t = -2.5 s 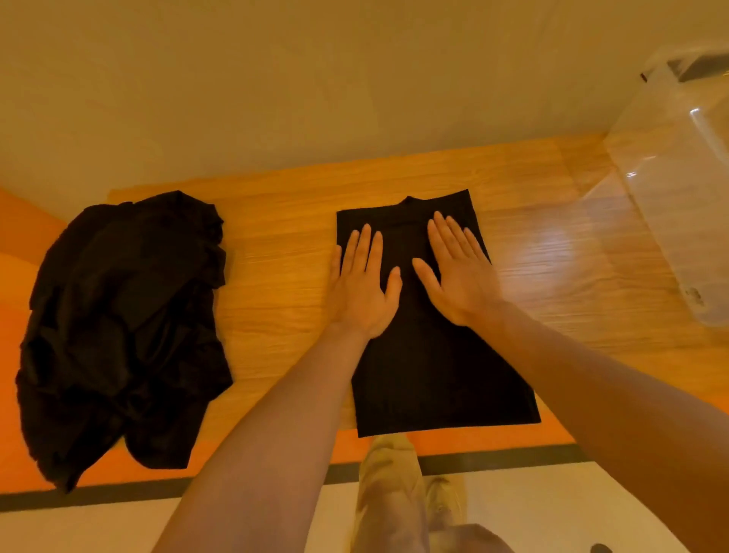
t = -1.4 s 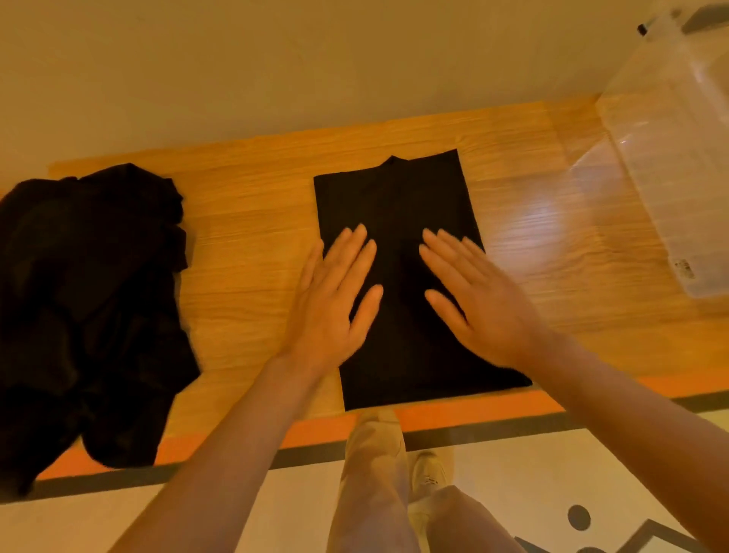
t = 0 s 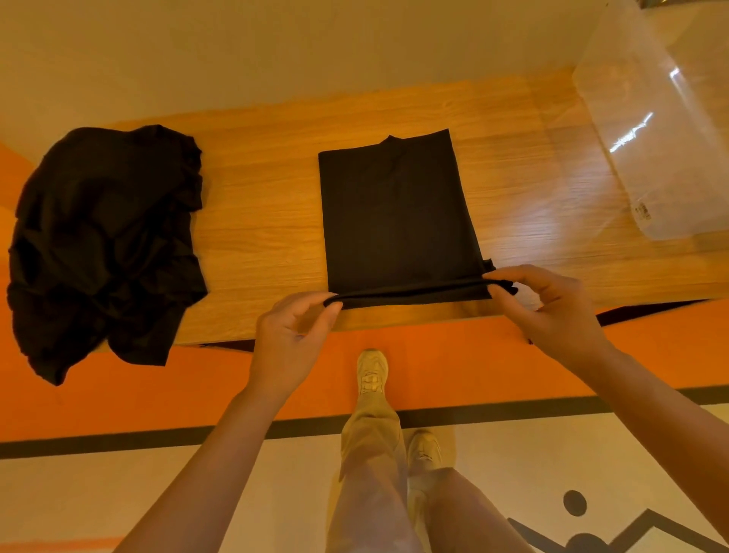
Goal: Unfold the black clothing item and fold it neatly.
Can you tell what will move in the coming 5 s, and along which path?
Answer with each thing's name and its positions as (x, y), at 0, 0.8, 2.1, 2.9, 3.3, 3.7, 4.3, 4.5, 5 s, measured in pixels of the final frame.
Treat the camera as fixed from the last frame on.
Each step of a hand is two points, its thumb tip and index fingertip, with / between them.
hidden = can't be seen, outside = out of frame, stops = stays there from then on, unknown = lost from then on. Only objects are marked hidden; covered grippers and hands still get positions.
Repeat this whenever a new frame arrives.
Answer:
black garment: (401, 226) (397, 215) (412, 223) (411, 216) (413, 233) (407, 241) (409, 250) (412, 253) (459, 251)
left hand: (337, 307)/(338, 289) (331, 201)/(330, 205) (330, 151)/(326, 139) (329, 138)/(330, 132) (327, 206)/(330, 198) (323, 249)/(334, 244) (390, 234)/(381, 193) (392, 239)/(391, 205) (450, 250)/(463, 223)
right hand: (496, 292)/(486, 273) (456, 186)/(457, 184) (424, 139)/(422, 123) (437, 132)/(438, 116) (458, 195)/(453, 184) (458, 246)/(452, 242) (425, 236)/(435, 194) (439, 251)/(442, 214) (487, 278)/(501, 243)

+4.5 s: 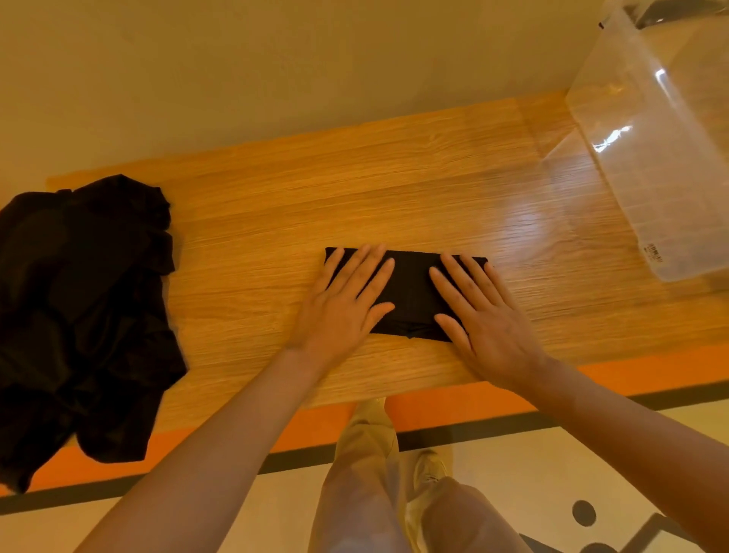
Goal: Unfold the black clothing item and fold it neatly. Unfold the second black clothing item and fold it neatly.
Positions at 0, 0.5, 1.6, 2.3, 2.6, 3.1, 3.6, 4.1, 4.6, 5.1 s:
black garment: (408, 293) (457, 288) (587, 273) (586, 264) (580, 256) (580, 256) (580, 256) hidden hidden hidden
black sleeveless top: (85, 319) (85, 319) (85, 319) (85, 319) (85, 319) (85, 319) (85, 319) (85, 319) (45, 329) outside
left hand: (388, 299)/(383, 258) (451, 308)/(463, 273) (581, 282)/(601, 251) (557, 274)/(566, 242) (524, 291)/(518, 249) (321, 352)/(304, 304) (57, 426)/(33, 395) (61, 388)/(21, 353) outside outside
right hand: (440, 310)/(440, 266) (493, 338)/(505, 296) (590, 310)/(616, 284) (593, 321)/(607, 288) (593, 342)/(585, 305) (445, 363)/(429, 302) (133, 403)/(158, 357) (51, 406)/(42, 353) outside outside

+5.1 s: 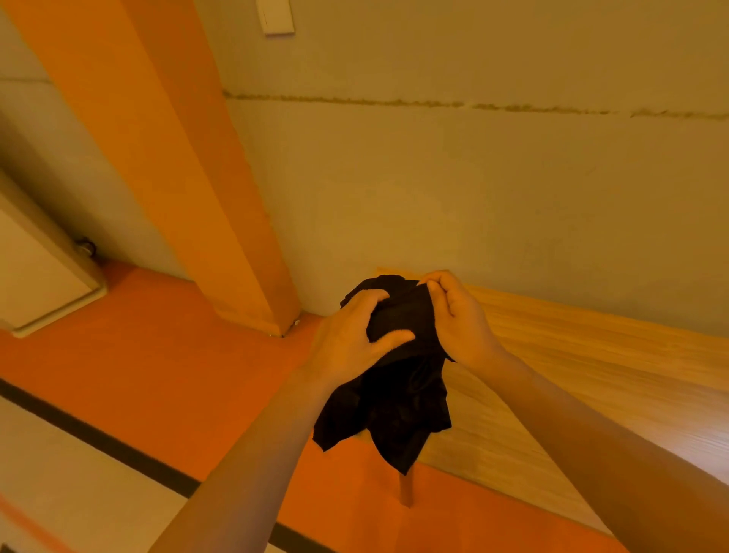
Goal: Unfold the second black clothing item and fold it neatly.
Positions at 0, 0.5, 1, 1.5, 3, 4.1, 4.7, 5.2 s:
left hand: (407, 326)/(393, 298) (354, 315)/(365, 310) (372, 323)/(362, 310) (368, 322)/(359, 305) (384, 330)/(384, 328) (357, 350)/(357, 357) (394, 342)/(397, 329) (343, 386)/(355, 376)
right hand: (430, 280)/(416, 286) (428, 304)/(427, 301) (432, 299)/(438, 295) (420, 347)/(401, 320) (414, 317)/(401, 311) (418, 333)/(405, 331) (403, 358)/(392, 347) (423, 379)/(410, 364)

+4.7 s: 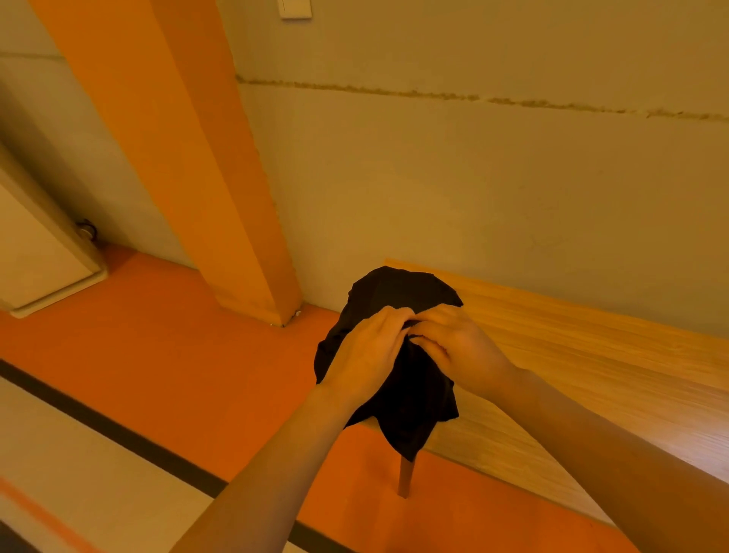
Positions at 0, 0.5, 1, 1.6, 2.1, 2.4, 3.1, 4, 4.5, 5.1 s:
black sleeveless top: (401, 356) (396, 349) (392, 347) (389, 355) (387, 358) (388, 359) (417, 355) (633, 164) outside outside
left hand: (409, 328)/(411, 316) (356, 370)/(369, 360) (389, 397)/(401, 379) (360, 447)/(389, 424) (386, 439)/(389, 428) (371, 414)/(374, 404) (414, 305)/(416, 306) outside outside (619, 49)/(620, 47)
right hand: (416, 345)/(406, 333) (434, 367)/(423, 351) (399, 406)/(390, 399) (420, 423)/(408, 408) (416, 417)/(409, 406) (431, 407)/(422, 403) (479, 328)/(472, 317) outside outside outside

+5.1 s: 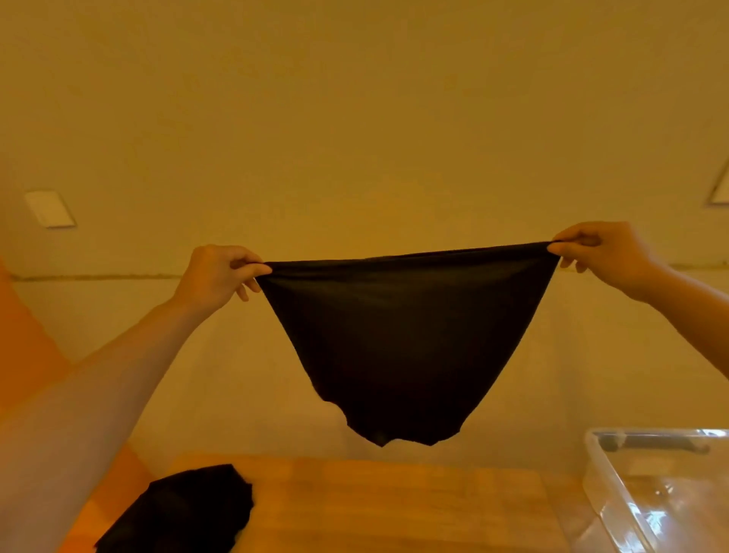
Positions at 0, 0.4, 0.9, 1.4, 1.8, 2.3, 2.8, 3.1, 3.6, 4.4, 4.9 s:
black sleeveless top: (404, 336) (383, 438) outside outside outside outside outside outside outside (389, 540) outside
left hand: (265, 270)/(264, 270) (219, 380)/(219, 379) outside outside outside outside outside outside (294, 457)/(295, 454) (349, 497)/(345, 466) outside/(310, 537)
right hand: (552, 247)/(551, 247) (594, 387)/(591, 386) outside outside outside outside outside outside (512, 468)/(511, 467) (441, 509)/(445, 479) outside/(456, 545)

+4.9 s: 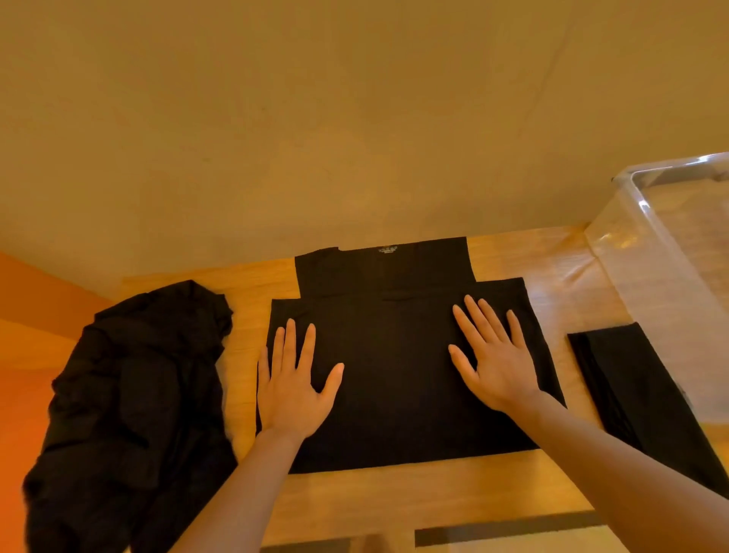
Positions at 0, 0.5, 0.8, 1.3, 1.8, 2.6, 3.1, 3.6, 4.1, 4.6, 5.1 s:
black sleeveless top: (399, 365) (423, 422) (421, 423) (410, 411) (408, 402) (422, 415) (425, 423) (414, 376) (409, 367) (405, 363) (408, 361)
left hand: (336, 362)/(306, 327) (356, 466)/(317, 416) (355, 415)/(331, 369) (368, 327)/(332, 282) (363, 295)/(342, 265) (297, 351)/(296, 348) (279, 353)/(277, 346) (251, 272)/(247, 269) (287, 260)/(285, 264) (374, 295)/(359, 259) (333, 290)/(313, 260)
right hand: (453, 344)/(460, 305) (490, 446)/(492, 391) (483, 416)/(480, 364) (451, 354)/(456, 315) (447, 339)/(450, 302) (544, 338)/(556, 338) (563, 345)/(563, 340) (575, 244)/(567, 244) (513, 240)/(511, 240) (430, 286)/(435, 253) (473, 278)/(484, 248)

